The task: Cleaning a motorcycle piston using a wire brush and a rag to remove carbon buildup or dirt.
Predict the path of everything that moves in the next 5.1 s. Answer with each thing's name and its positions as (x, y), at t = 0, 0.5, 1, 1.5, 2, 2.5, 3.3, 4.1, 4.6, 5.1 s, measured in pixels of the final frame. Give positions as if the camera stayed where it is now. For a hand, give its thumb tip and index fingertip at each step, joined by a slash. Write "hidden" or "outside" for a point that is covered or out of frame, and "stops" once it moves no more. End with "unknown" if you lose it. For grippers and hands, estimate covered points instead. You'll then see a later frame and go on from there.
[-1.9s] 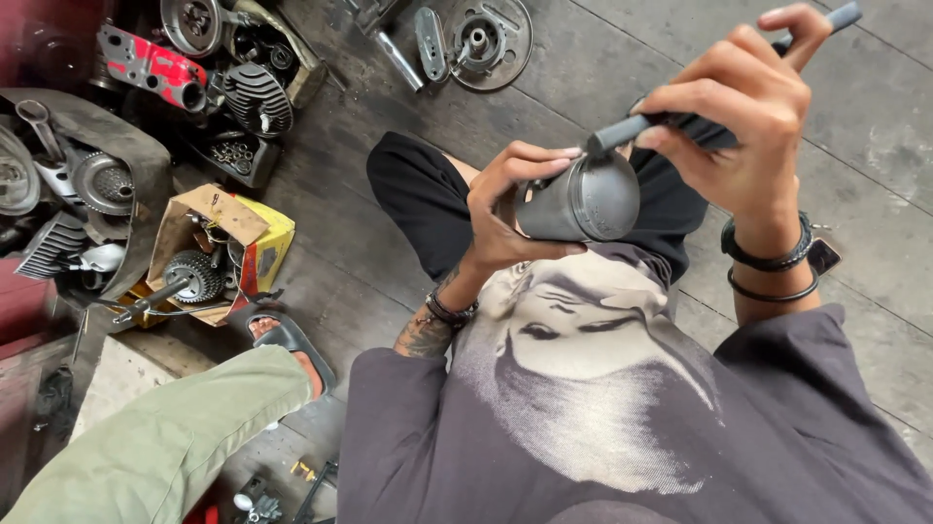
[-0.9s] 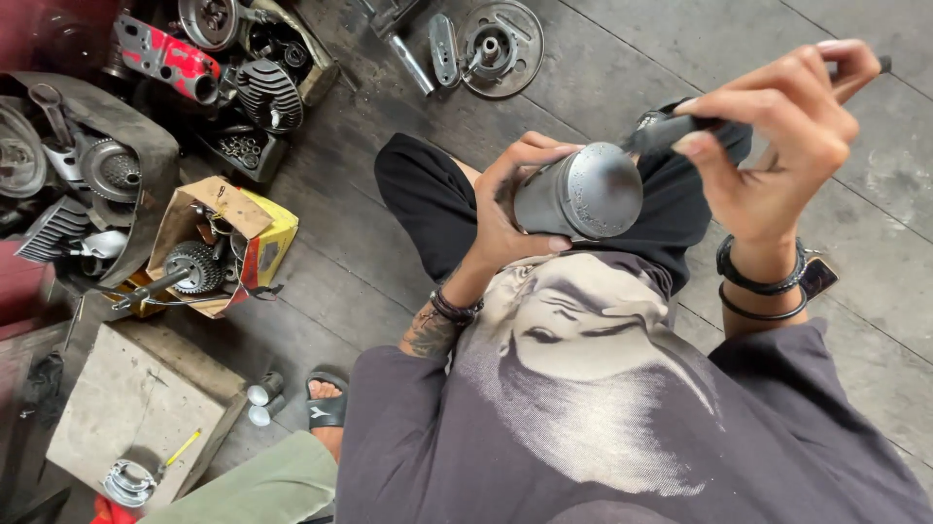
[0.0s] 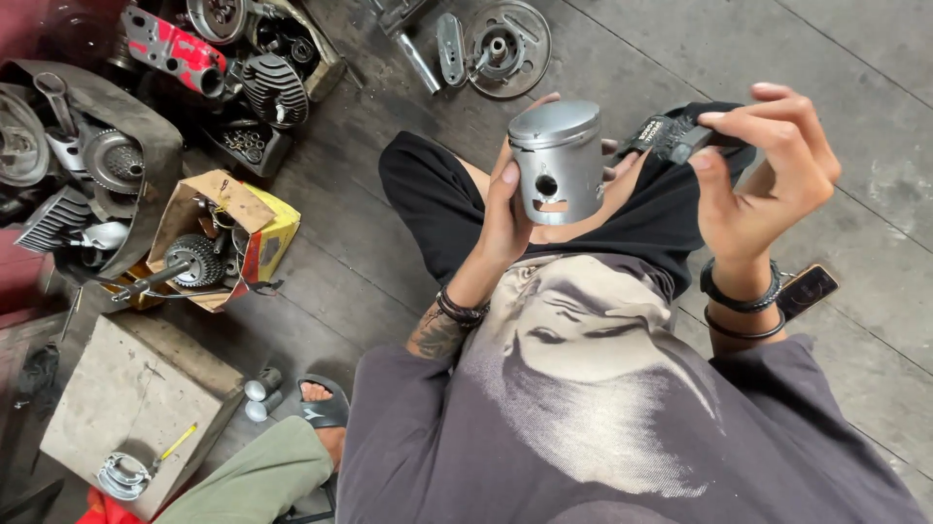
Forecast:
silver metal piston: (557, 162) (548, 173) (549, 175) (550, 182) (538, 188) (549, 191) (524, 196) (563, 180) (549, 177) (550, 185)
black wire brush: (714, 138) (648, 191) (646, 179) (649, 175) (652, 161) (644, 173) (692, 151) (692, 140) (688, 165) (670, 150)
left hand: (518, 160)/(554, 97) (516, 166)/(555, 92) (505, 159)/(571, 118) (512, 172)/(572, 125) (499, 173)/(554, 95) (514, 178)/(558, 100) (479, 167)/(604, 163) (511, 173)/(577, 108) (529, 196)/(535, 157) (541, 206)/(562, 138)
right hand: (696, 144)/(710, 121) (599, 184)/(618, 169) (611, 171)/(629, 157) (616, 169)/(632, 158) (614, 162)/(637, 159) (617, 173)/(631, 168) (684, 162)/(689, 141) (694, 147)/(698, 99) (671, 167)/(684, 174) (635, 155)/(667, 164)

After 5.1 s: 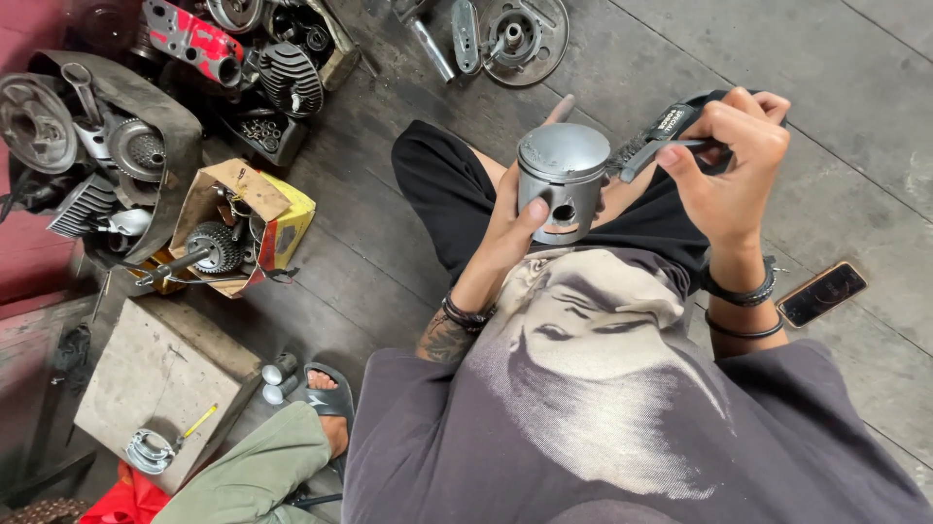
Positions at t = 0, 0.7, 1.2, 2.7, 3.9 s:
silver metal piston: (561, 180) (554, 172) (561, 173) (544, 107) (492, 134)
black wire brush: (688, 144) (678, 153) (655, 179) (689, 118) (640, 129)
left hand: (551, 203)/(575, 130) (538, 185)/(559, 118) (530, 172)/(556, 115) (507, 112)/(565, 113) (444, 126)/(518, 113)
right hand: (650, 149)/(685, 158) (633, 154)/(671, 159) (604, 189)/(651, 192) (692, 136)/(674, 111) (654, 143)/(628, 121)

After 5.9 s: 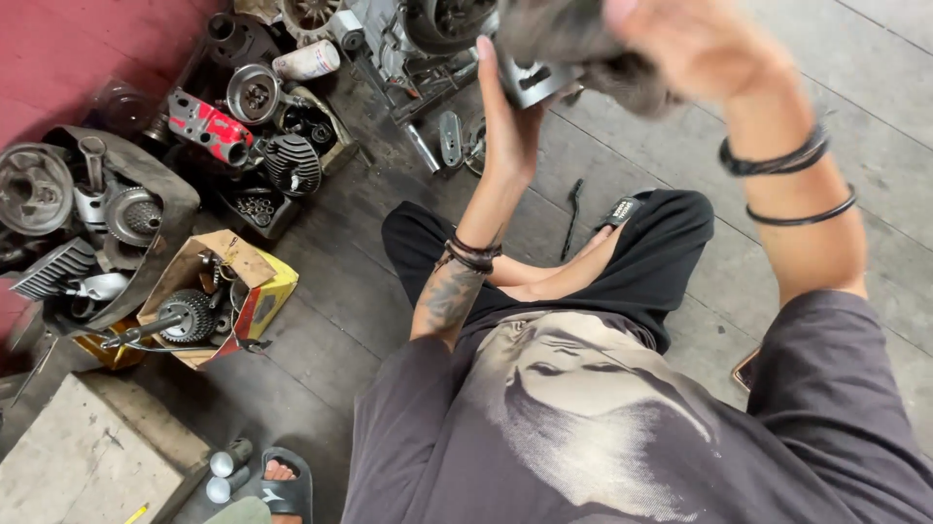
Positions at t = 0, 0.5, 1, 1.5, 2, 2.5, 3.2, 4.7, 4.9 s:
silver metal piston: (536, 73) (524, 77) (538, 126) (564, 169) (570, 138) (541, 128) (509, 138) (534, 128) (522, 108)
dirty gray-brown rag: (590, 47) (558, 88) (545, 92) (549, 149) (653, 93) (565, 205) (509, 135) (579, 184) (584, 159)
left hand: (483, 52)/(543, 22) (516, 108)/(500, 87) (520, 124)/(499, 111) (594, 189)/(581, 133) (590, 175)/(552, 104) (569, 148)/(517, 108) (522, 178)/(493, 121) (582, 136)/(534, 80) (552, 123)/(504, 61)
right hand: (630, 24)/(616, 12) (571, 137)/(554, 80) (568, 126)/(547, 93) (564, 149)/(529, 129) (721, 52)/(684, 22) (577, 178)/(579, 171) (533, 143)/(507, 123) (602, 141)/(580, 138) (594, 154)/(591, 124)

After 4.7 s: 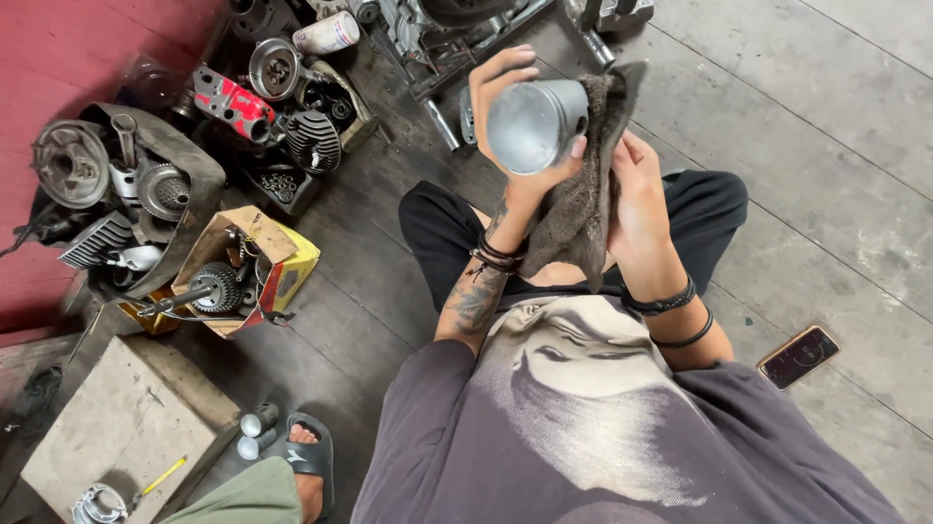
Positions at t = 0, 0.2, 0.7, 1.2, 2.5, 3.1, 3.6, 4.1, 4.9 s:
silver metal piston: (536, 125) (526, 102) (531, 126) (552, 126) (525, 103) (556, 119) (615, 97) (580, 124) (500, 132)
dirty gray-brown rag: (586, 182) (591, 157) (599, 148) (618, 139) (609, 141) (628, 175) (722, 125) (647, 124) hidden
left hand: (586, 134)/(537, 74) (556, 119)/(509, 52) (583, 137)/(520, 81) (590, 149)/(551, 89) (513, 105)/(478, 78) (577, 162)/(519, 68) (601, 148)/(608, 117) (572, 145)/(585, 137) (478, 140)/(506, 86)
right hand: (611, 137)/(588, 134) (602, 151)/(600, 119) (591, 130)/(588, 128) (611, 120)/(616, 88) (583, 121)/(571, 122) (605, 151)/(614, 123) (670, 93)/(667, 57) (636, 143)/(602, 87) unknown

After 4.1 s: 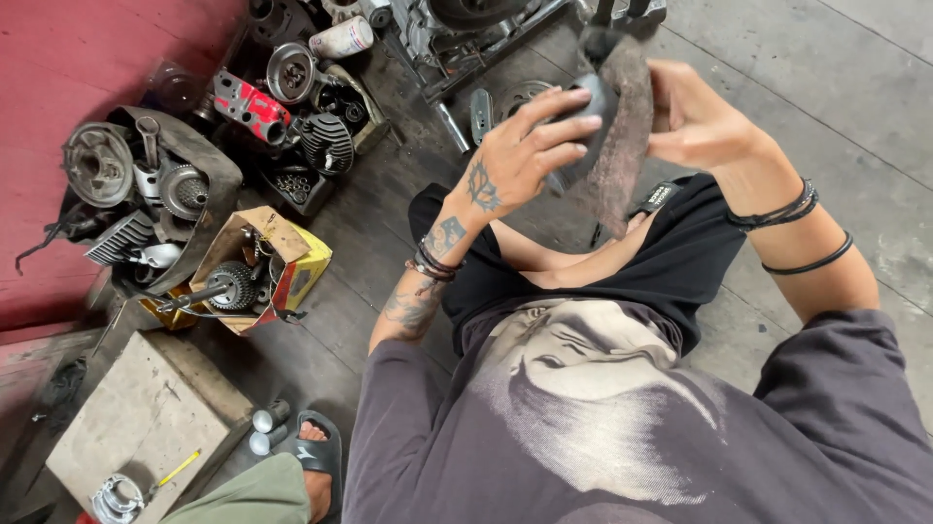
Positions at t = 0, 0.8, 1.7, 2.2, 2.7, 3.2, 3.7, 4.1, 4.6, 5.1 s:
silver metal piston: (580, 128) (500, 138) (515, 112) (462, 100) (483, 119) (501, 130) (494, 119) (536, 124) (572, 165) (570, 170)
black wire brush: (596, 234) (596, 234) (596, 234) (596, 234) (596, 234) (608, 201) (616, 187) (673, 149) (705, 157) (684, 146)
dirty gray-brown rag: (622, 128) hidden (552, 105) (536, 66) (527, 44) (522, 31) (522, 31) (522, 31) hidden hidden
left hand: (573, 149)/(584, 141) (477, 146)/(507, 92) (503, 107)/(511, 92) (416, 105)/(456, 77) (426, 105)/(499, 74) (448, 103)/(525, 86) (449, 89)/(536, 85) (505, 129)/(525, 62) (500, 152)/(572, 89) (505, 164)/(557, 100)

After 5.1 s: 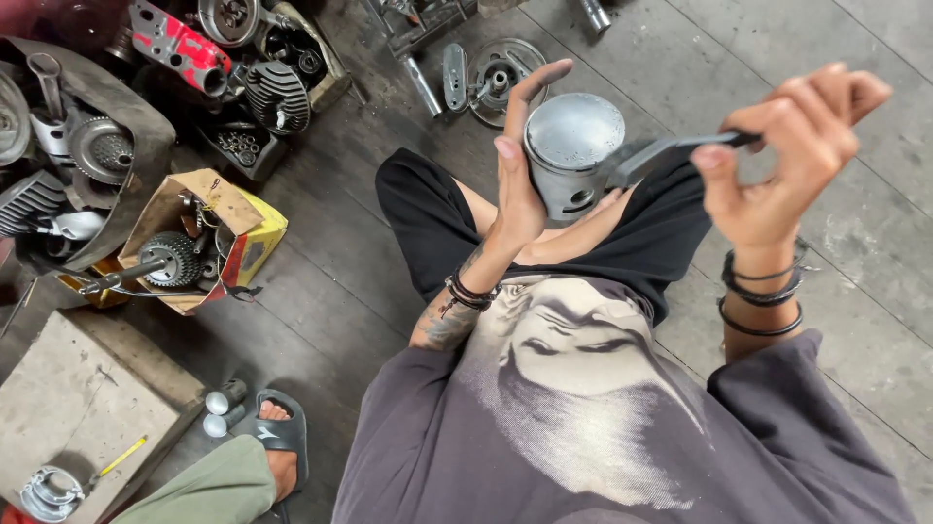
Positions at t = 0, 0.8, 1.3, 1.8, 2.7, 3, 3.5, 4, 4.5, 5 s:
silver metal piston: (573, 154) (578, 154) (578, 155) (574, 163) (575, 166) (574, 160) (594, 146) (581, 140) stops
black wire brush: (707, 141) (672, 179) (688, 159) (700, 152) (717, 134) (686, 178) (684, 185) (727, 143) (702, 157) (679, 178)
left hand: (502, 145)/(561, 67) (497, 123)/(579, 70) (504, 115)/(586, 74) (499, 113)/(598, 75) (495, 118)/(599, 72) (499, 153)/(546, 55) (568, 163)/(539, 76) (529, 137)/(536, 68) (551, 150)/(563, 70) (543, 160)/(549, 60)
right hand: (695, 153)/(724, 142) (654, 179)/(677, 164) (653, 183)/(673, 165) (674, 171)/(681, 160) (692, 166)/(698, 152) (681, 168)/(695, 160) (668, 177)/(705, 171) (694, 172)/(718, 162) (682, 159)/(722, 156) (668, 170)/(703, 164)

